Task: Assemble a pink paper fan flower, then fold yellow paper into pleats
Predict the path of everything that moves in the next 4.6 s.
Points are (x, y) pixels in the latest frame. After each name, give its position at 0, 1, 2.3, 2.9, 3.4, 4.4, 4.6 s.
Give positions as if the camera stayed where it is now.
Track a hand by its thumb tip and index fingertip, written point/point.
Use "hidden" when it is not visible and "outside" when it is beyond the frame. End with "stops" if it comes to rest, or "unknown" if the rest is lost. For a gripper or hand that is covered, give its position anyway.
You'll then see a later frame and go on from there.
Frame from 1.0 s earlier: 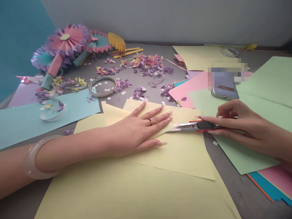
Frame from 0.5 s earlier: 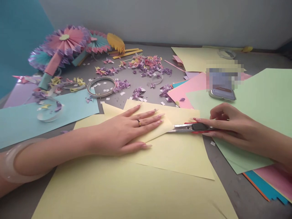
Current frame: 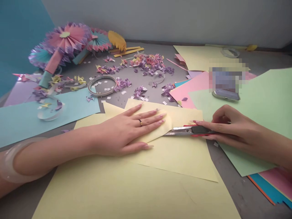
red and black utility knife: (199, 130) (203, 129) (189, 136) (182, 142) (173, 147) (211, 98) (211, 98)
folded yellow paper sheet: (138, 119) (143, 120) (143, 120) (144, 120) (144, 121) (141, 124) (140, 127)
narrow yellow paper strip: hidden hidden hidden hidden hidden (175, 130) (180, 150)
left hand: (151, 146)/(166, 121) (152, 133)/(167, 121) (151, 133)/(166, 120) (151, 133)/(166, 122) (152, 134)/(166, 121) (157, 135)/(167, 110) (160, 131)/(166, 113)
right hand: (212, 134)/(195, 122) (216, 132)/(201, 121) (204, 141)/(186, 128) (196, 144)/(178, 132) (192, 150)/(173, 138) (201, 134)/(169, 106) (189, 131)/(157, 114)

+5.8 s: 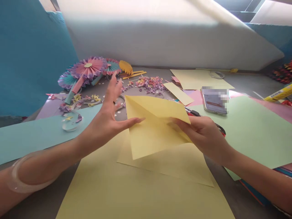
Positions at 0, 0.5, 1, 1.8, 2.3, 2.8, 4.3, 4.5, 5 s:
folded yellow paper sheet: (155, 127) (158, 141) (160, 187) (158, 177) (158, 177) (159, 177) (159, 177) (159, 178) (159, 173)
left hand: (142, 118)/(117, 74) (139, 133)/(152, 129) (157, 172)/(149, 171) (153, 139)/(158, 147) (155, 144)/(154, 157) (155, 145)/(155, 156) (152, 133)/(152, 148) (149, 130)/(150, 150) (154, 143)/(153, 161)
right hand: (174, 120)/(169, 131) (179, 128)/(167, 126) (175, 152)/(182, 166) (160, 139)/(161, 152) (159, 138)/(167, 159) (159, 138)/(159, 153) (159, 138)/(173, 157) (159, 138)/(174, 158) (164, 130)/(173, 151)

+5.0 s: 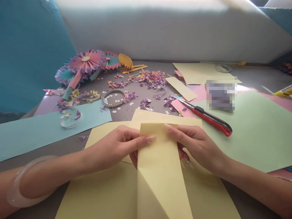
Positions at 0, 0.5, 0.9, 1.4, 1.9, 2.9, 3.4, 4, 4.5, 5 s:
folded yellow paper sheet: (162, 173) (158, 163) (157, 154) (155, 152) (155, 142) (157, 142) (156, 146) (156, 151) (161, 147) (165, 145)
left hand: (156, 141)/(156, 160) (149, 126)/(151, 145) (155, 135)/(156, 150) (150, 126)/(153, 136) (155, 138)/(156, 150) (153, 137)/(160, 145) (150, 127)/(151, 144) (147, 122)/(148, 133) (148, 107)/(150, 115) (153, 129)/(152, 143)
right hand: (167, 128)/(176, 149) (161, 136)/(182, 160) (167, 128)/(181, 156) (157, 141)/(183, 167) (161, 138)/(184, 157) (160, 138)/(180, 155) (158, 141)/(182, 159) (158, 145)/(179, 161) (163, 139)/(181, 154) (168, 141)/(182, 159)

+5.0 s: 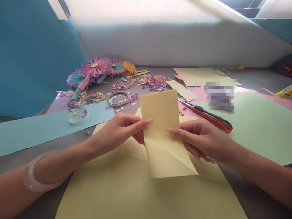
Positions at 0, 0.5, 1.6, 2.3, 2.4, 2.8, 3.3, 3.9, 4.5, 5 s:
folded yellow paper sheet: (164, 136) (163, 124) (162, 114) (163, 110) (165, 110) (165, 110) (165, 110) (165, 112) (159, 118) (157, 123)
left hand: (152, 119)/(152, 135) (158, 130)/(159, 137) (156, 128)/(141, 139) (157, 132)/(155, 140) (157, 131)/(154, 140) (156, 129)/(153, 142) (156, 128)/(145, 143) (156, 131)/(132, 146) (159, 135)/(155, 145) (155, 125)/(158, 131)
right hand: (167, 131)/(181, 150) (170, 122)/(185, 143) (164, 130)/(180, 147) (161, 135)/(180, 150) (161, 136)/(178, 151) (162, 136)/(177, 149) (162, 133)/(180, 150) (162, 133)/(182, 149) (160, 147)/(183, 156) (161, 146)/(190, 161)

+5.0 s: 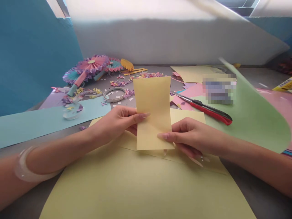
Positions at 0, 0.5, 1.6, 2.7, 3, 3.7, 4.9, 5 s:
red and black utility knife: (203, 108) (203, 108) (203, 108) (203, 108) (203, 108) (201, 104) (194, 110) (194, 111)
folded yellow paper sheet: (154, 114) (153, 116) (157, 148) (157, 112) (152, 120) (142, 132) (135, 121) (135, 120)
left hand: (151, 115)/(155, 122) (150, 111)/(154, 117) (155, 121)/(149, 134) (159, 133)/(162, 104) unknown
right hand: (158, 137)/(188, 152) (158, 131)/(191, 148) (162, 124)/(178, 130) (170, 103)/(187, 130) (177, 107)/(177, 119) (199, 111)/(208, 104) (199, 118)/(189, 110) (199, 119)/(189, 110)

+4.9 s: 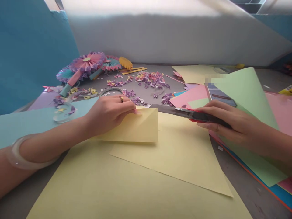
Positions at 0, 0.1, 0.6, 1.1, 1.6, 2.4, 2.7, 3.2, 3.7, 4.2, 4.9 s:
red and black utility knife: (197, 116) (197, 116) (195, 120) (193, 127) (201, 106) (211, 103) (210, 106) (220, 112) stops
folded yellow paper sheet: (131, 127) (131, 126) (131, 124) (130, 123) (130, 122) (122, 113) (119, 109) (155, 148) (158, 157) (155, 153) (157, 145)
left hand: (132, 107)/(134, 115) (132, 107)/(133, 114) (133, 108)/(132, 114) (134, 106)/(130, 111) (132, 104)/(129, 111) unknown
right hand: (203, 125)/(191, 114) (203, 125)/(191, 114) (203, 127)/(187, 118) (206, 133)/(187, 123) (205, 113)/(198, 107) (211, 109)/(209, 98) (209, 110)/(207, 103) (188, 141)/(174, 119) (187, 139)/(182, 127) (195, 132)/(186, 133) (206, 131)/(199, 134)

